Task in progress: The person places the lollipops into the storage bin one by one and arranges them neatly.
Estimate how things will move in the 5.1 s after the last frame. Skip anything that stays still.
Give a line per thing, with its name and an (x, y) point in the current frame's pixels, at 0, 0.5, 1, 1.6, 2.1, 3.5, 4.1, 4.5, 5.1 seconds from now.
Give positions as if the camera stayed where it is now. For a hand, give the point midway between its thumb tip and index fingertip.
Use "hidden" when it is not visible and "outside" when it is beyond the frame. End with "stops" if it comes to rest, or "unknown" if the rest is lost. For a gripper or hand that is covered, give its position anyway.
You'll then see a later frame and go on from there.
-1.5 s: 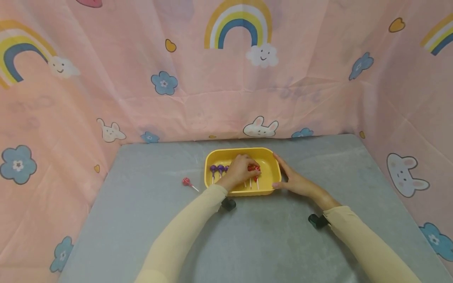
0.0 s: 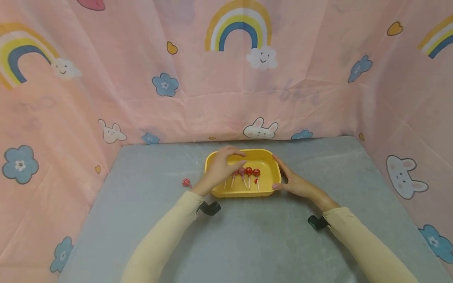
pinkish-red lollipop with white stick: (187, 183) (187, 183) (187, 183) (187, 183) (188, 184) (189, 178) (213, 158) (239, 154) (262, 162)
left hand: (251, 159) (213, 166) (192, 177) (188, 176) (189, 177) (196, 177) (219, 157) (245, 153) (269, 161)

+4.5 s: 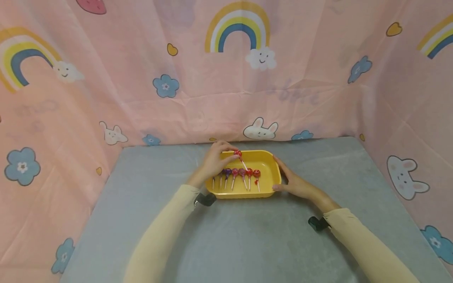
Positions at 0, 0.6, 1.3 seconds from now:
pinkish-red lollipop with white stick: (239, 155) (262, 163) (264, 172)
left hand: (245, 154) (269, 162) (271, 171)

